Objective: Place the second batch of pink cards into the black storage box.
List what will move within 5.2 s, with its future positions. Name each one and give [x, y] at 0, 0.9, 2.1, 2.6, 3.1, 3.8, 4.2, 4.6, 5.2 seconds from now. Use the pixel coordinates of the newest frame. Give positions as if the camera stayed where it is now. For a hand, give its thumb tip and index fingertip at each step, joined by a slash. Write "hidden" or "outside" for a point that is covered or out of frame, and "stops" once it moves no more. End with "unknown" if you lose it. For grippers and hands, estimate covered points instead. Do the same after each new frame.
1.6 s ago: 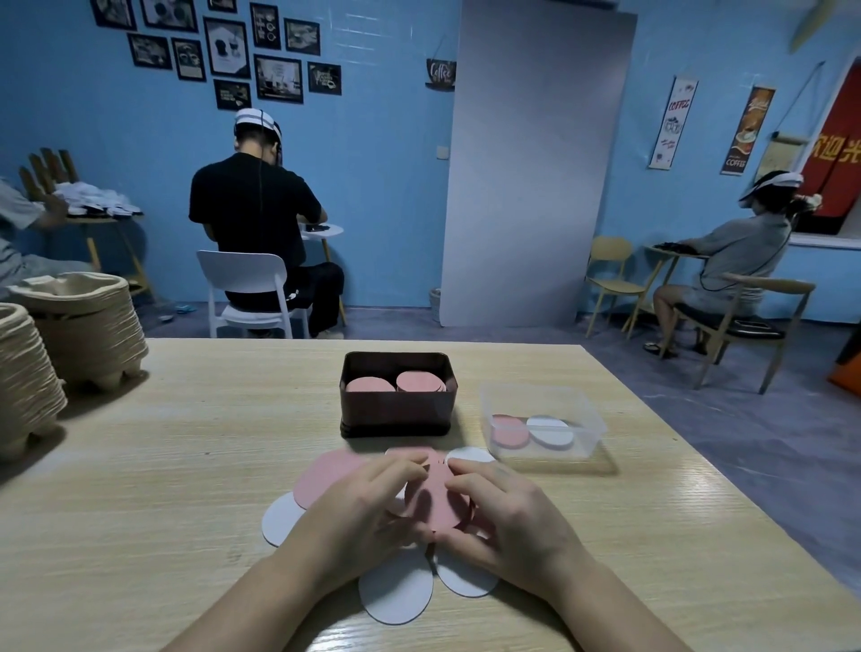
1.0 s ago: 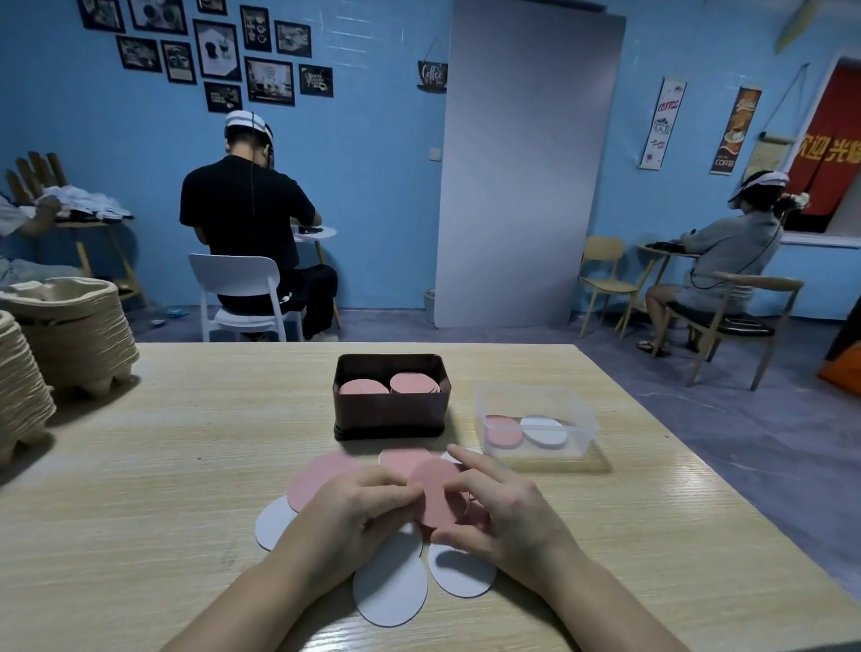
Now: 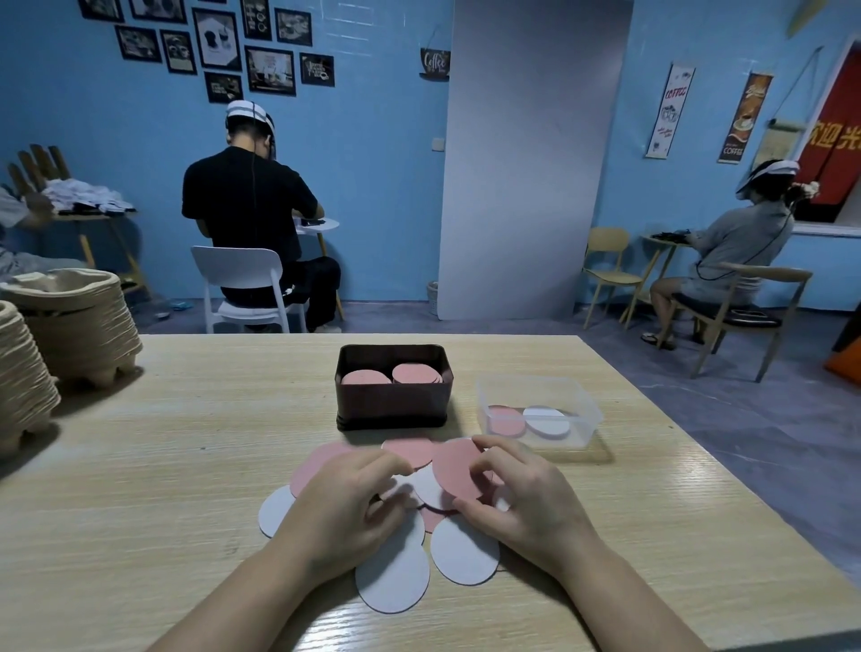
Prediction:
stack of pink and white round cards: [461, 468] [486, 463] [418, 472] [422, 472] [426, 479] [464, 452] [458, 460] [438, 463] [405, 473]
white round card: [430, 487] [445, 483] [413, 470] [421, 471] [426, 478] [464, 450] [458, 458] [438, 461] hidden
pink round card: [408, 450] [408, 450] [408, 450] [408, 450] [408, 450] [416, 444] [417, 446] [383, 458] [395, 465]
left hand: [411, 495]/[410, 477] [452, 515]/[438, 473] [405, 509]/[395, 464] [403, 511]/[397, 492] [397, 495]/[401, 489] [414, 457]/[400, 443] [418, 464]/[401, 442] [381, 497]/[370, 460] [381, 500]/[381, 465]
right hand: [457, 502]/[481, 484] [477, 492]/[509, 485] [417, 502]/[430, 470] [417, 505]/[438, 477] [420, 516]/[433, 486] [455, 483]/[476, 464] [452, 494]/[473, 472] [430, 498]/[449, 466] [402, 509]/[419, 477]

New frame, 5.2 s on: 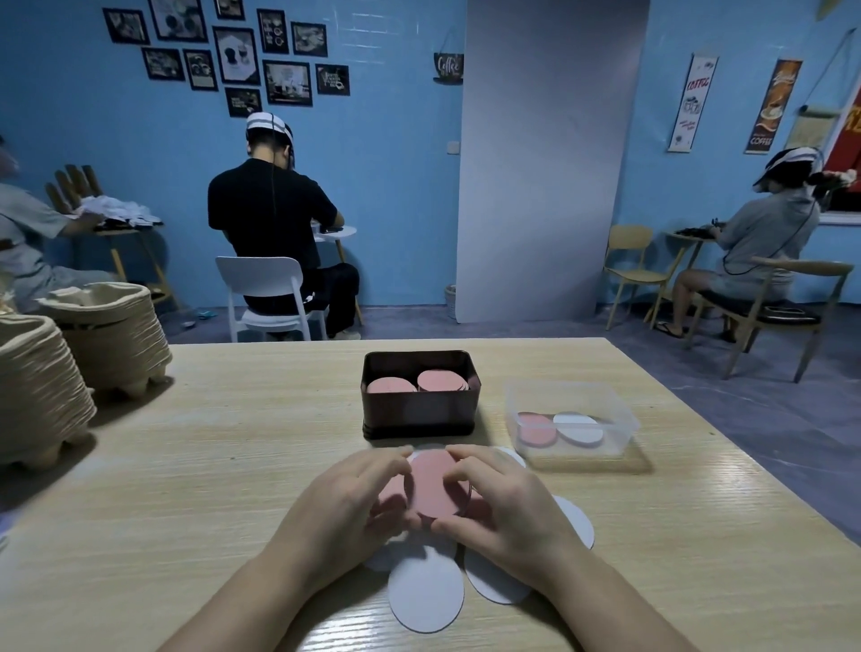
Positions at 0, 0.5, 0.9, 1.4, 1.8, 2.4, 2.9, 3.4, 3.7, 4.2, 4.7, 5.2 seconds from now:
stack of pink and white round cards: [436, 484] [438, 487] [438, 488] [425, 477] [404, 479] [402, 479] [404, 484] [405, 487] [409, 487] [414, 483] [408, 478] [412, 486]
pink round card: hidden hidden [347, 489] [341, 488] [371, 485] [398, 479] [401, 484] [401, 488] [406, 488] hidden hidden hidden
white round card: hidden hidden hidden hidden hidden hidden hidden [315, 520] [319, 503] [394, 484] [408, 477] [412, 484]
left hand: [412, 513]/[411, 476] [397, 506]/[411, 484] [359, 501]/[344, 482] [358, 507]/[338, 477] [382, 512]/[369, 461] [372, 507]/[375, 482] [356, 509]/[350, 487] [327, 543]/[316, 491] [335, 531]/[316, 485] [401, 518]/[389, 462] [379, 506]/[381, 485] [380, 516]/[392, 484]
right hand: [434, 522]/[451, 488] [434, 528]/[451, 494] [435, 527]/[453, 496] [417, 515]/[441, 485] [392, 515]/[401, 456] [400, 517]/[419, 486] [401, 527]/[422, 494] [403, 530]/[425, 498] [405, 530]/[426, 498] [404, 520]/[416, 468] [406, 513]/[428, 485] [411, 524]/[435, 493]

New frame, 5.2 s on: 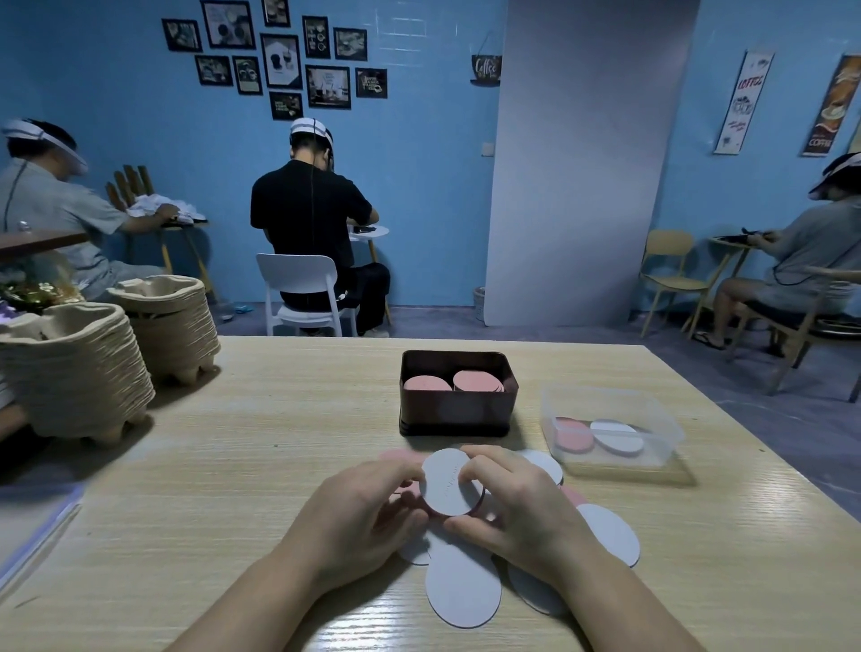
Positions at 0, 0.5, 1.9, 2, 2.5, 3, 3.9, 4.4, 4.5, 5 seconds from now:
stack of pink and white round cards: [451, 483] [494, 470] [475, 488] [474, 488] [474, 482] [474, 487] [518, 478] [518, 474] [513, 472] [490, 477]
white round card: [451, 481] [494, 468] hidden hidden hidden hidden hidden hidden hidden hidden
pink round card: [420, 491] [429, 491] [470, 488] [471, 489] [476, 480] [477, 485] [523, 476] [522, 472] [516, 470] [495, 474]
white round card: hidden [468, 503] hidden hidden hidden hidden [471, 502] [441, 481] [449, 478] [451, 467]
left hand: [419, 510]/[432, 480] [425, 510]/[429, 479] [459, 516]/[452, 491] [462, 517]/[454, 490] [448, 502]/[445, 483] [440, 508]/[451, 483] [499, 526]/[462, 473] [441, 514]/[435, 471] [449, 514]/[442, 470] [452, 499]/[438, 457]
right hand: [449, 521]/[473, 492] [491, 508]/[517, 480] [470, 521]/[493, 493] [468, 523]/[493, 497] [472, 524]/[502, 492] [475, 532]/[497, 496] [509, 521]/[544, 491] [511, 517]/[543, 489] [506, 515]/[538, 485] [487, 517]/[518, 490]

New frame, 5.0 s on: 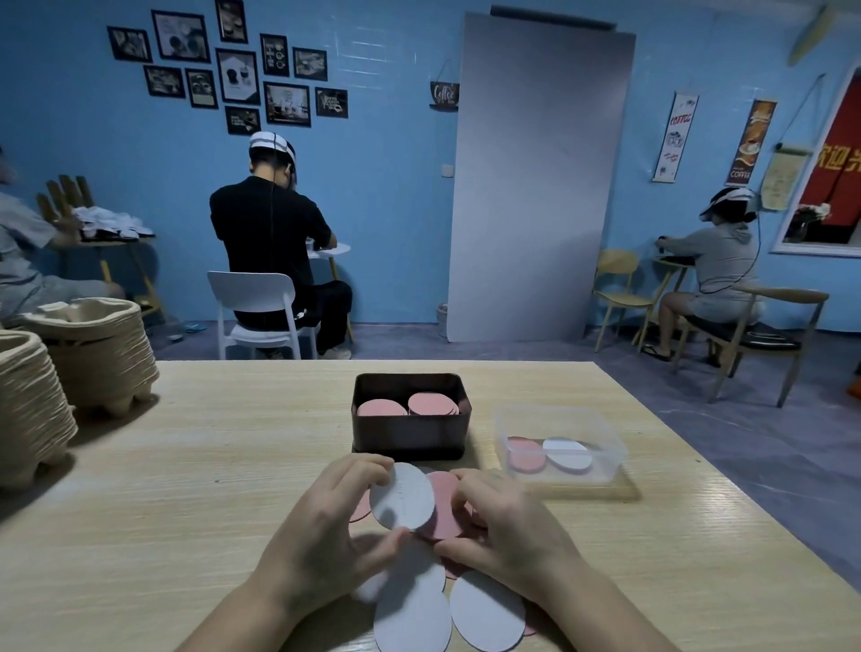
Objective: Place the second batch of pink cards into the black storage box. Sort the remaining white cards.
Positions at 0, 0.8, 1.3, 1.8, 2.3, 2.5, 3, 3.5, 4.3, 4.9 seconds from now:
stack of pink and white round cards: [441, 505] [437, 510] [435, 513] [412, 434] [390, 385] [381, 395] [379, 400] stops
white round card: [402, 497] [437, 509] [435, 511] hidden hidden hidden hidden hidden hidden hidden
white round card: hidden hidden hidden hidden [482, 485] [482, 485] [482, 485] [479, 489] [474, 494] [472, 505]
left hand: [403, 531]/[388, 488] [413, 540]/[412, 512] [408, 539]/[407, 515] [377, 464]/[385, 428] [354, 450]/[363, 407] [353, 456]/[363, 408] [354, 455]/[365, 407] [395, 506]/[393, 502] [424, 510]/[421, 503] [411, 511]/[405, 510]
right hand: [439, 548]/[470, 517] [434, 556]/[461, 515] [441, 553]/[461, 520] [415, 464]/[437, 438] [383, 403]/[405, 381] [375, 413]/[391, 389] [390, 395]/[406, 392] [452, 490]/[461, 493] [473, 523]/[489, 520] [457, 531]/[475, 509]

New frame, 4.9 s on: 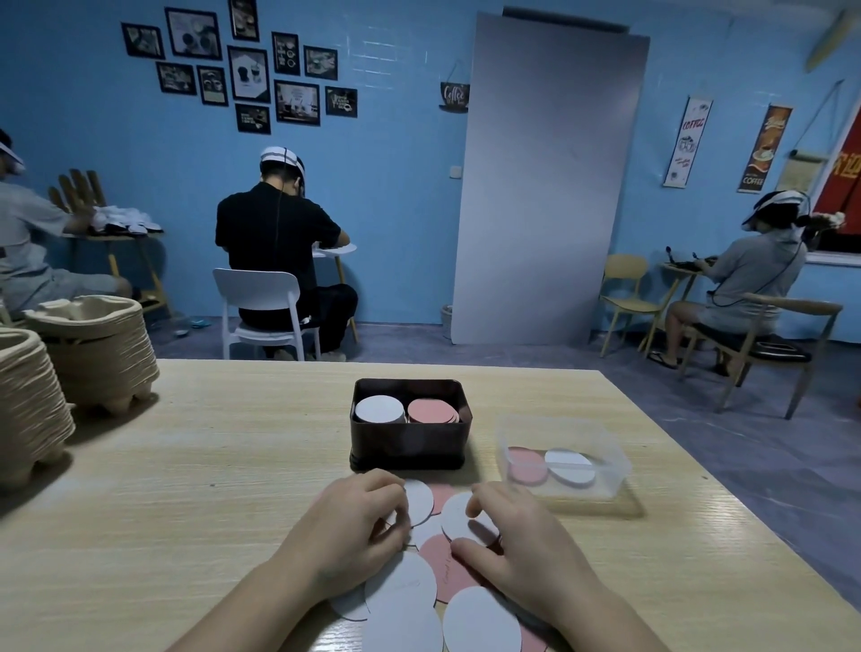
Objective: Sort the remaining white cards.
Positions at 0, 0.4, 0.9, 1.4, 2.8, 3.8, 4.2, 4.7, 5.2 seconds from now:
white round card: [470, 519] [448, 504] [460, 501] [444, 510] hidden hidden hidden hidden hidden
white round card: [409, 503] [401, 503] [404, 493] [435, 510] [445, 512] [517, 516] [495, 511] hidden hidden
pink round card: hidden hidden hidden hidden [486, 535] [473, 524] [436, 510] [451, 516] [469, 509]
left hand: [408, 523]/[401, 521] [413, 526]/[396, 499] [402, 526]/[393, 497] [416, 548]/[412, 529] [418, 539]/[418, 518] [487, 549]/[474, 501] [439, 554]/[432, 503] [456, 552]/[440, 508] [430, 539]/[441, 511]
right hand: [454, 546]/[473, 523] [434, 546]/[457, 507] [446, 542]/[468, 499] [426, 551]/[448, 492] [446, 552]/[468, 529] [518, 558]/[545, 536] [495, 551]/[521, 535] [451, 550]/[456, 488] [470, 552]/[484, 525]

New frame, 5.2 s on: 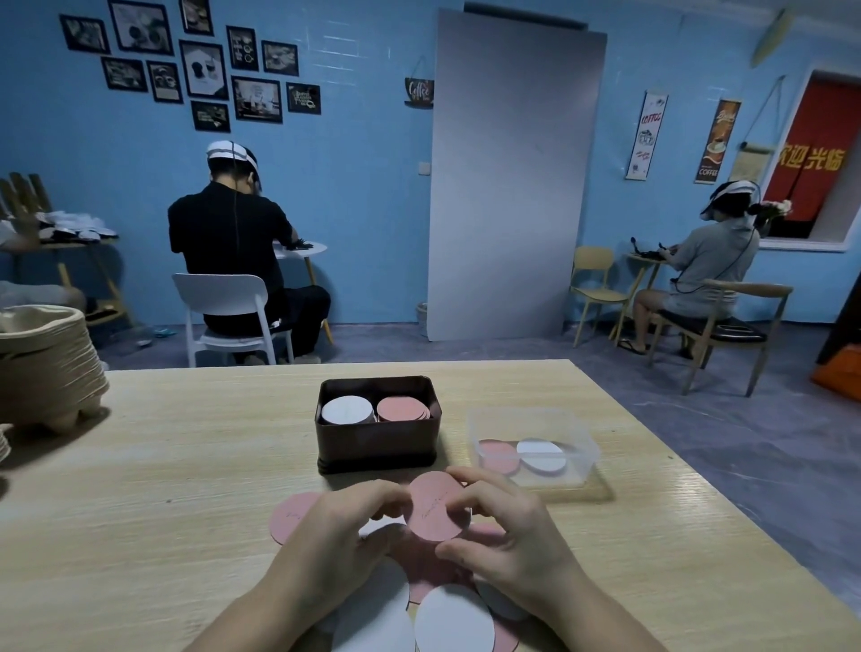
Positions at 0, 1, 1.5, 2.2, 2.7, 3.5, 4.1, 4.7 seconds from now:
pink round card: [437, 505] [548, 539] [548, 535] hidden hidden hidden hidden hidden
white round card: [500, 598] [509, 582] [469, 541] [491, 531] [487, 541] [449, 586] hidden hidden
white round card: [371, 633] [371, 633] [371, 633] [371, 633] [371, 633] [375, 625] [375, 578] [404, 567]
left hand: [400, 539]/[409, 510] [509, 612]/[503, 549] [472, 585]/[465, 525] [459, 562]/[455, 529] [454, 546]/[442, 533] outside/[373, 610] outside/[355, 588] [350, 635]/[359, 601]
right hand: [440, 549]/[453, 521] [541, 582]/[557, 552] [537, 580]/[553, 548] [487, 584]/[500, 537] [483, 590]/[504, 552] [442, 647]/[458, 601] outside/[392, 571] [400, 649]/[416, 594]

